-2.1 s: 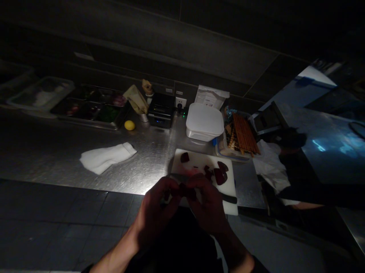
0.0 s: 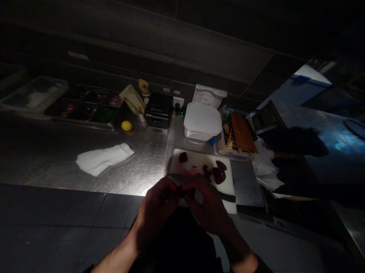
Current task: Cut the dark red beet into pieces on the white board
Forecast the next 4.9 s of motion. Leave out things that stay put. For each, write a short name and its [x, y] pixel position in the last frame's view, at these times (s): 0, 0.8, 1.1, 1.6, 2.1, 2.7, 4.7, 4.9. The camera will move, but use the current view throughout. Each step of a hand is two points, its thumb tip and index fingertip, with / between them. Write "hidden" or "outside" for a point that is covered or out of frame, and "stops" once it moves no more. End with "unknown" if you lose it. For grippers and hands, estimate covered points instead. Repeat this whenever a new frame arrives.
thin dark red beet slice: [184, 193] [186, 192] [187, 192] [190, 193] [188, 193] [191, 192] [192, 195] [193, 195]
right hand: [188, 195]/[183, 190] [189, 194]/[187, 187] [190, 195]/[184, 190] [189, 199]/[194, 186] [191, 196]/[185, 190] [191, 198]/[192, 186] [194, 196]/[188, 194] [194, 196]/[191, 192]

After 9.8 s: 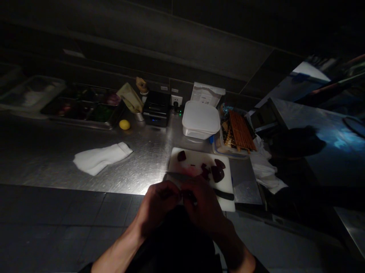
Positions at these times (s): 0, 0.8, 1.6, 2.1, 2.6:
thin dark red beet slice: [189, 196] [191, 195] [191, 192] [179, 188] [168, 176]
left hand: [182, 199]/[178, 198] [183, 198]/[180, 197] [183, 193]/[179, 195] [172, 185]/[171, 179] [165, 182]/[157, 177]
right hand: [189, 195]/[181, 193] [189, 194]/[184, 191] [189, 193]/[188, 183] [183, 193]/[186, 174] [173, 184]/[176, 184]

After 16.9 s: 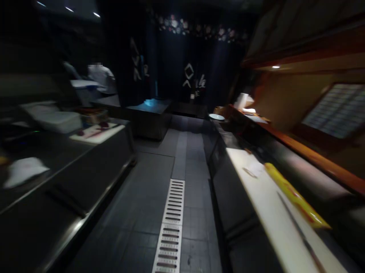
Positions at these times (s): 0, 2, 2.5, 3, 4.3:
kitchen knife with black handle: hidden [113, 134] [113, 133] [113, 133] [104, 137]
dark red beet chunk: [80, 133] [80, 133] [94, 132] [103, 137] hidden

